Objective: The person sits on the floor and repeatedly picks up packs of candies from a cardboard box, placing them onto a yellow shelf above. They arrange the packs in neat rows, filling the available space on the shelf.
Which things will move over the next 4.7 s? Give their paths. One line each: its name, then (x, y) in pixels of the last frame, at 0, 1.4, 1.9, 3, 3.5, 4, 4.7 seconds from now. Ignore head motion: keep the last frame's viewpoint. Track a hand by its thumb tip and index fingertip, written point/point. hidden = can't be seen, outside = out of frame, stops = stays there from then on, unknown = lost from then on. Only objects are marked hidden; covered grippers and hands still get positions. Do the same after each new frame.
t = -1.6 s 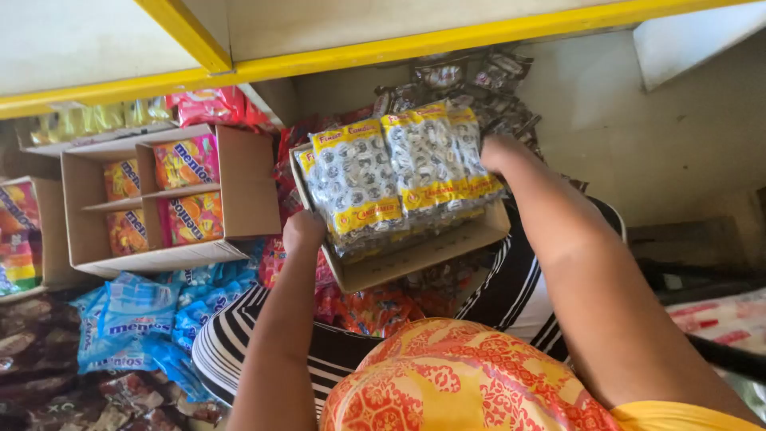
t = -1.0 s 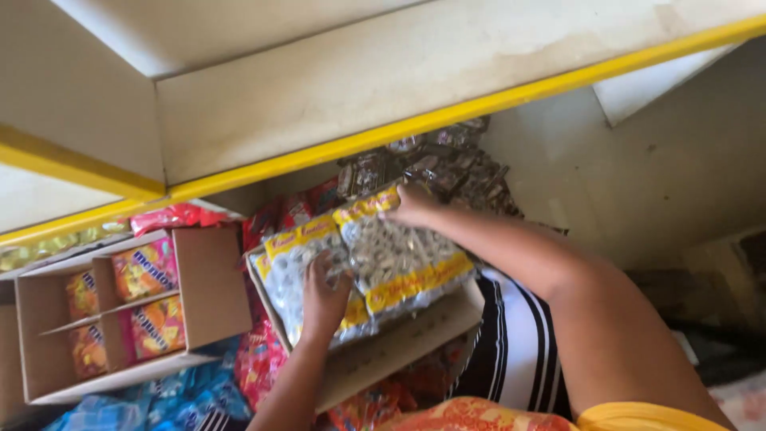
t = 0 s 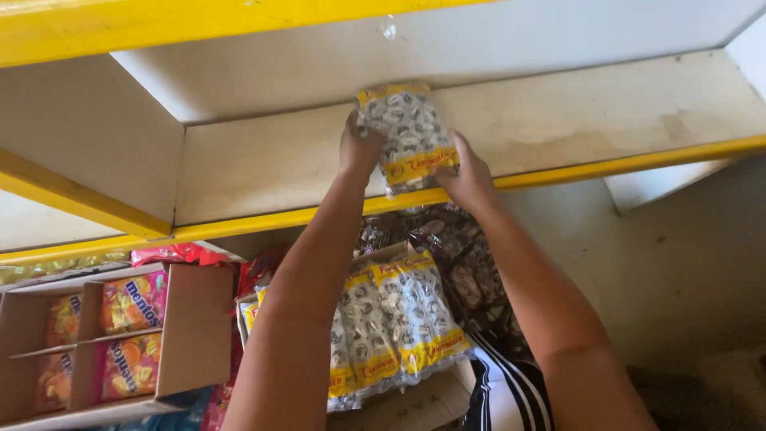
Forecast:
yellow-edged pack of white candies: (407, 135) (404, 154) (368, 164) (368, 164) (368, 164) (382, 117) (378, 118)
yellow-edged pack of white candies: (419, 311) (419, 311) (399, 308) (417, 161) (463, 133) (450, 115) (451, 120)
open cardboard box of candy packs: (359, 347) (359, 347) (343, 343) (361, 298) stops
left hand: (384, 135)/(363, 116) (404, 162)/(395, 133) (413, 292)/(382, 258) (426, 194)/(388, 170) (461, 179)/(458, 163) (409, 160)/(394, 131) (411, 160)/(390, 129)
right hand: (434, 171)/(451, 133) (417, 198)/(420, 168) (404, 249)/(404, 245) (440, 186)/(445, 155) (479, 154)/(499, 133) (439, 139)/(457, 109) (432, 131)/(446, 102)

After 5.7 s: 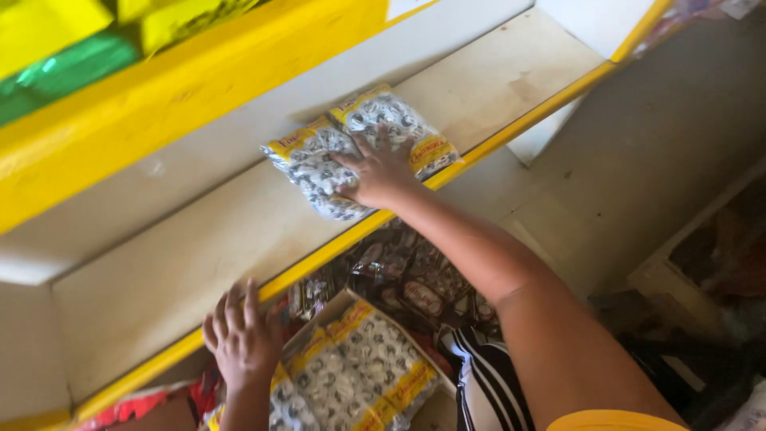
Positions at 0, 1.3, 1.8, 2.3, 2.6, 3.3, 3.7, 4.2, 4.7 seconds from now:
yellow-edged pack of white candies: (323, 171) (497, 59) (509, 46) (495, 74) (495, 74) (495, 74) (492, 65) (459, 60) (459, 60)
yellow-edged pack of white candies: (397, 129) (554, 42) (560, 23) (548, 34) (543, 46) (557, 40) (512, 25) stops
right hand: (332, 192)/(331, 151) (456, 94)/(472, 48) (470, 74)/(478, 34) (553, 48)/(576, 35) (544, 73)/(573, 64) (487, 52)/(497, 33) (442, 78)/(459, 42) (375, 174)/(386, 166) (317, 366)/(320, 348)

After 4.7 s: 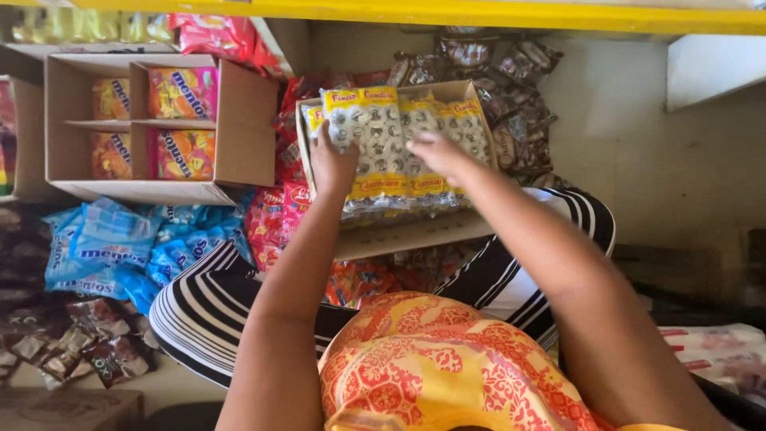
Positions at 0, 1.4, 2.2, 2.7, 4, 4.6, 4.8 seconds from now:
yellow-edged pack of white candies: (365, 141) outside outside outside outside outside outside
left hand: (355, 144)/(325, 121) (375, 164)/(377, 149) (381, 164)/(382, 152) (369, 158)/(368, 150) (368, 157)/(367, 152) (372, 147)/(371, 143) (371, 153)/(373, 145)
right hand: (407, 145)/(411, 135) outside outside outside outside outside outside

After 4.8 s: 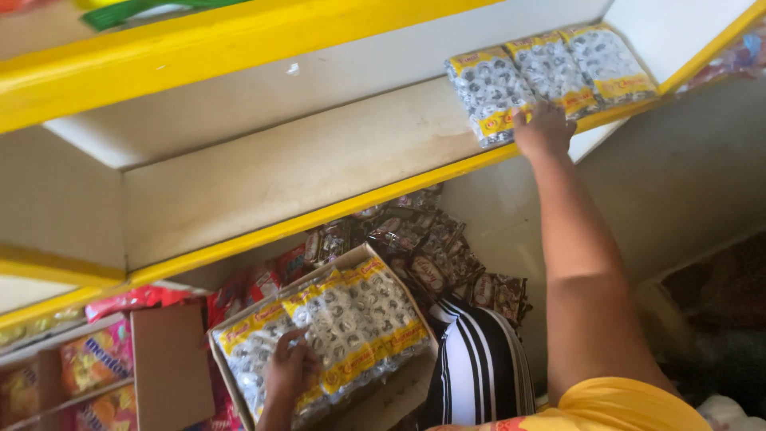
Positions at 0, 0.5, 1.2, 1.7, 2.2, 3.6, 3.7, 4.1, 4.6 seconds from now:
yellow-edged pack of white candies: (257, 353) (257, 353) (266, 327) (270, 338) (274, 329) (646, 70) (651, 69) (652, 73) (641, 56)
left hand: (303, 344)/(304, 333) (499, 347)/(506, 291) (280, 321)/(257, 329) (285, 312)/(273, 305) (292, 330)/(280, 307) (418, 194)/(409, 152) (418, 196)/(406, 154) (415, 196)/(400, 158) (416, 194)/(403, 153)
right hand: (517, 107)/(542, 106) (338, 316)/(308, 304) (325, 362)/(326, 340) (333, 374)/(335, 353) (297, 319)/(291, 289) (644, 73)/(655, 57) (655, 59)/(666, 40) (647, 43)/(681, 21) (612, 69)/(637, 53)

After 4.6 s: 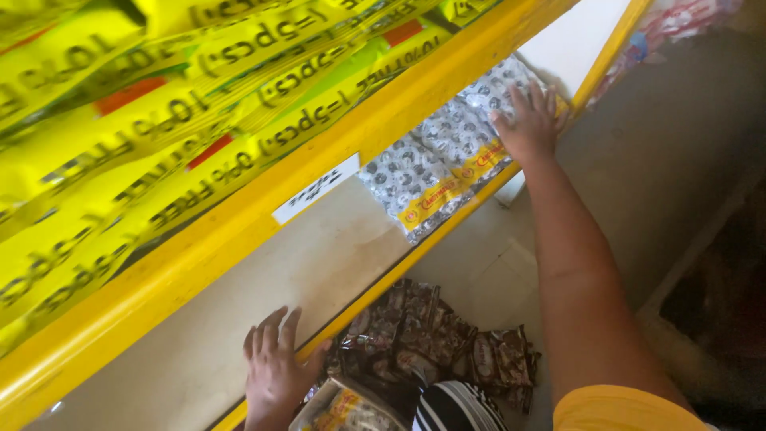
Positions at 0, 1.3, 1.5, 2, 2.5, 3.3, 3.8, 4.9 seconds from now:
yellow-edged pack of white candies: (512, 96) hidden hidden (478, 75) stops
yellow-edged pack of white candies: hidden (297, 422) (296, 419) outside (310, 308) (441, 113) (435, 110) (433, 112)
left hand: (326, 344)/(294, 309) (280, 417)/(278, 420) (277, 411)/(282, 408) outside (314, 342)/(268, 312) (453, 172)/(440, 139) (413, 224)/(400, 178) (412, 217)/(403, 177)
right hand: (493, 113)/(513, 85) (306, 396)/(319, 386) (299, 400)/(312, 370) outside/(218, 395) (342, 304)/(336, 268) (466, 105)/(461, 99) (455, 94)/(454, 67) (406, 115)/(424, 90)

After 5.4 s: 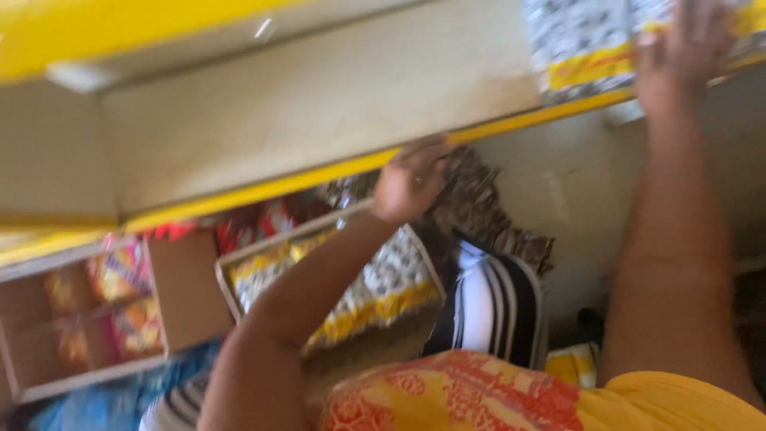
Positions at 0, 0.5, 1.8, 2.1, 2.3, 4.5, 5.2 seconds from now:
yellow-edged pack of white candies: (676, 24) hidden outside outside outside hidden hidden
yellow-edged pack of white candies: (401, 269) (401, 269) (340, 145) (399, 62) (482, 46) hidden hidden
yellow-edged pack of white candies: (347, 299) (347, 299) (347, 299) (347, 299) (347, 299) (347, 299) (317, 211)
left hand: (436, 161)/(447, 145) (305, 243)/(306, 233) (344, 143)/(339, 125) (375, 27)/(380, 18) (478, 45)/(458, 10) (309, 200)/(313, 197) (325, 229)/(308, 228)
right hand: (650, 34)/outside (457, 121)/(457, 119) (378, 125)/(386, 90) (462, 58)/(451, 59) (509, 49)/(519, 27) (442, 101)/(452, 105) (333, 239)/(345, 222)

